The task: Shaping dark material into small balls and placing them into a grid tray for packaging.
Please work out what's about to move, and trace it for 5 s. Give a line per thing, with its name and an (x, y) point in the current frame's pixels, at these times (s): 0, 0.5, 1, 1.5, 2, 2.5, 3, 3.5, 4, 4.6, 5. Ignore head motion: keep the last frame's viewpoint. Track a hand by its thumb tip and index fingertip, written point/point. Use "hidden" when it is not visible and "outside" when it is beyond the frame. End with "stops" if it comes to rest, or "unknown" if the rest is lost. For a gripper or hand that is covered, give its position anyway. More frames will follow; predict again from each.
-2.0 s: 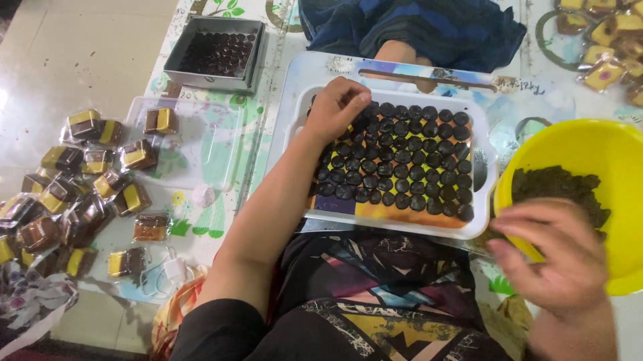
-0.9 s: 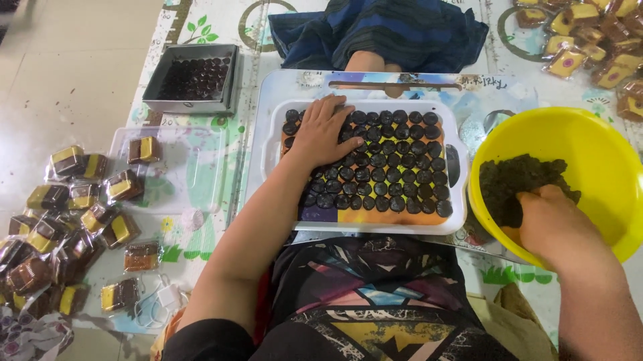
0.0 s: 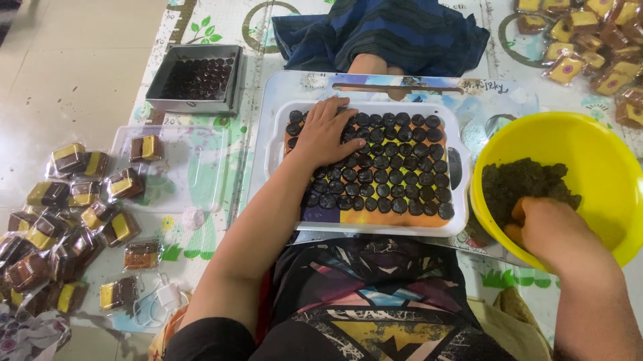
small lump of dark dough: hidden hidden hidden hidden hidden hidden (557, 194) (601, 196) (533, 215) (351, 179) (366, 155)
right hand: (518, 232)/(524, 222) (519, 229)/(528, 222) (518, 229)/(522, 213) (520, 235)/(532, 234) (519, 237)/(529, 231) (521, 235)/(525, 232) (564, 194)/(560, 182) (633, 181)/(601, 174) (534, 211)/(535, 195) (348, 190)/(336, 168) (358, 162)/(361, 136)

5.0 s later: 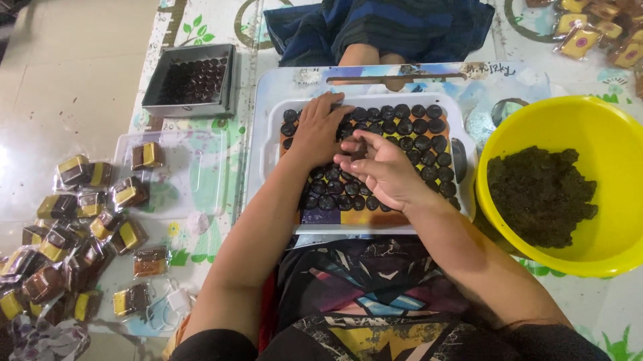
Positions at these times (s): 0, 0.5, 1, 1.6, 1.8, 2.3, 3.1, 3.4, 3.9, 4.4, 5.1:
small lump of dark dough: (360, 152) (363, 153) (368, 155) (374, 158) (371, 156) hidden hidden hidden hidden hidden (375, 156)
right hand: (352, 160)/(354, 133) (368, 145)/(361, 135) (369, 143)/(360, 141) (375, 148)/(362, 128) (376, 147)/(369, 128) (384, 153)/(388, 142) (370, 146)/(358, 146) (377, 151)/(382, 170) (371, 155)/(359, 142) (365, 149)/(351, 142) (359, 154)/(357, 167)

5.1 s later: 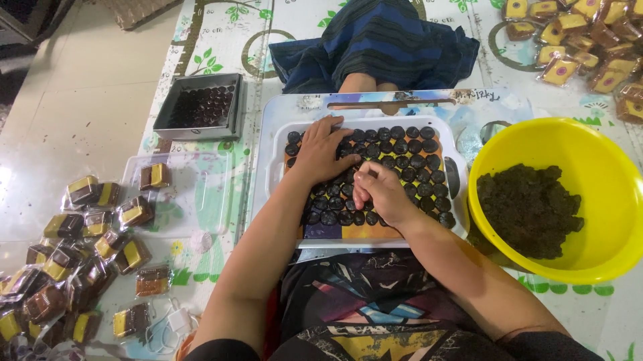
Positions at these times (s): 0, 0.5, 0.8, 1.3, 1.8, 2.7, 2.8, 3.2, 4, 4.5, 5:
small lump of dark dough: (372, 173) (365, 174) (366, 173) (366, 169) (367, 166) (366, 170) (366, 170) (366, 172) (364, 174) (361, 170) (363, 185)
right hand: (357, 171)/(356, 184) (354, 173)/(345, 180) (356, 171)/(352, 186) (360, 167)/(349, 173) (361, 172)/(350, 161) (363, 166)/(347, 176) (361, 167)/(347, 178) (355, 170)/(347, 168) (352, 173)/(347, 174) (357, 174)/(346, 169) (343, 189)/(351, 196)

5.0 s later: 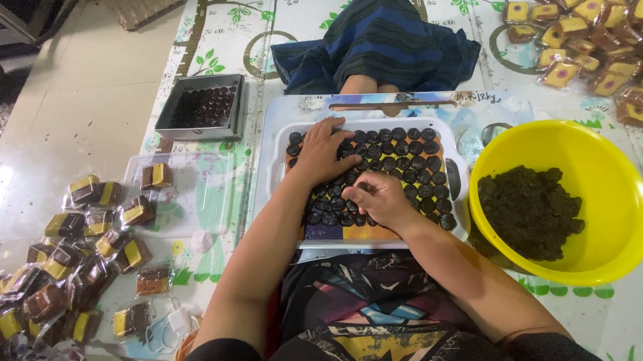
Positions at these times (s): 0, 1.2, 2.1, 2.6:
small lump of dark dough: (365, 188) (353, 180) (352, 186) (352, 186)
right hand: (345, 191)/(352, 198) (347, 185)/(344, 166) (343, 190)/(339, 181) (343, 190)/(339, 181)

